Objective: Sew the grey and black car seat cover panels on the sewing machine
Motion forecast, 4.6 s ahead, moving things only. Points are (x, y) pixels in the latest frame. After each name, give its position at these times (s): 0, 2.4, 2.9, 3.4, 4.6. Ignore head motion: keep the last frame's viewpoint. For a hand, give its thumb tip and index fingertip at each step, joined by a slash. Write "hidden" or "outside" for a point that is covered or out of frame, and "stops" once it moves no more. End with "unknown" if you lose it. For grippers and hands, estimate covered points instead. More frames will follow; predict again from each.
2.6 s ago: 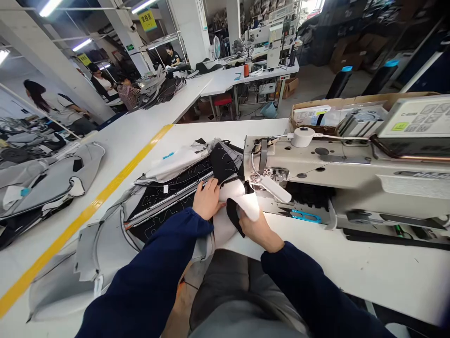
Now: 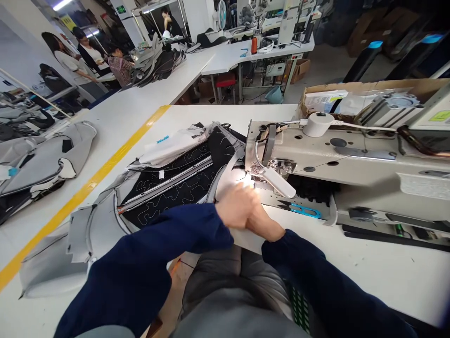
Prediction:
grey and black car seat cover: (162, 192) hidden (165, 178) (169, 184) (173, 182)

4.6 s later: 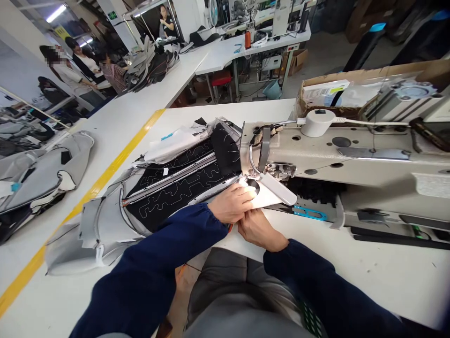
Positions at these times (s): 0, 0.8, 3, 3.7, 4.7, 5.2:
grey and black car seat cover: (167, 191) (167, 189) (159, 184) (140, 193) (251, 146) (131, 215)
left hand: (244, 206)/(246, 205) (259, 202)/(259, 202) (231, 184)/(228, 191) (186, 166)/(178, 173) (111, 122)/(134, 134) unknown

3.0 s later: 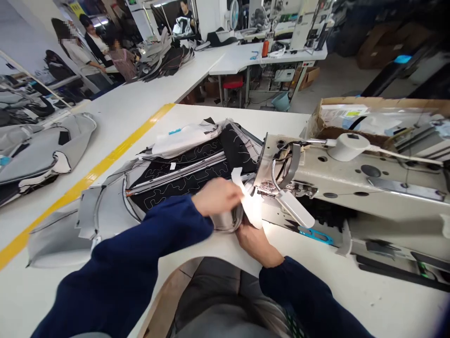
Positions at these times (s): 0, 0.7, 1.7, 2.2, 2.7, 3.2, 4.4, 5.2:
grey and black car seat cover: (165, 183) (142, 189) (288, 167) (134, 214) (151, 216) (153, 196) (190, 179) (188, 195)
left hand: (242, 196)/(237, 201) (194, 168)/(184, 173) (135, 115)/(152, 129) unknown
right hand: (242, 227)/(238, 223) (221, 150)/(235, 135) unknown

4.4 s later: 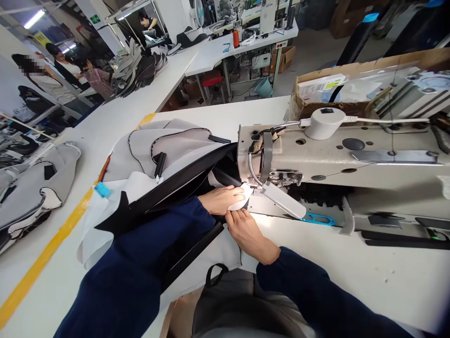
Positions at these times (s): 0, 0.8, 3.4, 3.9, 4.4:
grey and black car seat cover: (176, 188) (177, 205) (181, 192) (182, 191) (178, 188)
left hand: (231, 204)/(240, 202) (241, 201)/(238, 207) unknown
right hand: (236, 221)/(229, 219) (260, 226)/(252, 224) (257, 211)/(245, 201) (255, 207)/(246, 197) (250, 204)/(243, 198)

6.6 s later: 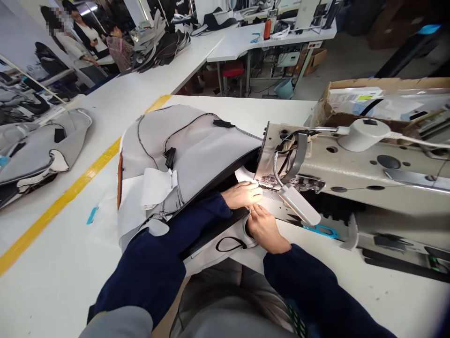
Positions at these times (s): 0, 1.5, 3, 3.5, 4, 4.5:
left hand: (257, 200)/(259, 200) (257, 191)/(257, 193) (259, 200)/(256, 198) stops
right hand: (250, 213)/(245, 207) (262, 211)/(254, 198) (266, 205)/(262, 203) (264, 203)/(258, 204) (285, 202)/(286, 193) (285, 199)/(286, 195)

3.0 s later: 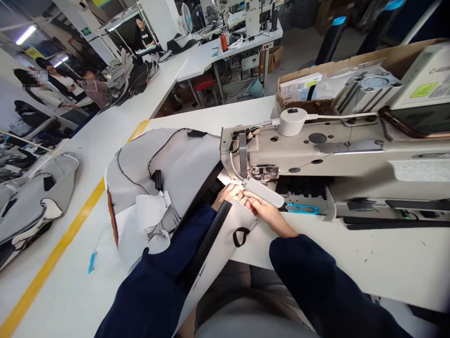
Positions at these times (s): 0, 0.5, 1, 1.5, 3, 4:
left hand: (244, 197)/(241, 195) (243, 194)/(242, 193) (241, 194)/(244, 192) (242, 193)/(244, 191) (241, 193)/(242, 191) (234, 186)/(235, 186)
right hand: (248, 200)/(244, 199) (243, 198)/(241, 201) (264, 192)/(264, 184) (265, 190)/(265, 185) (240, 206)/(242, 196) (242, 202)/(242, 189)

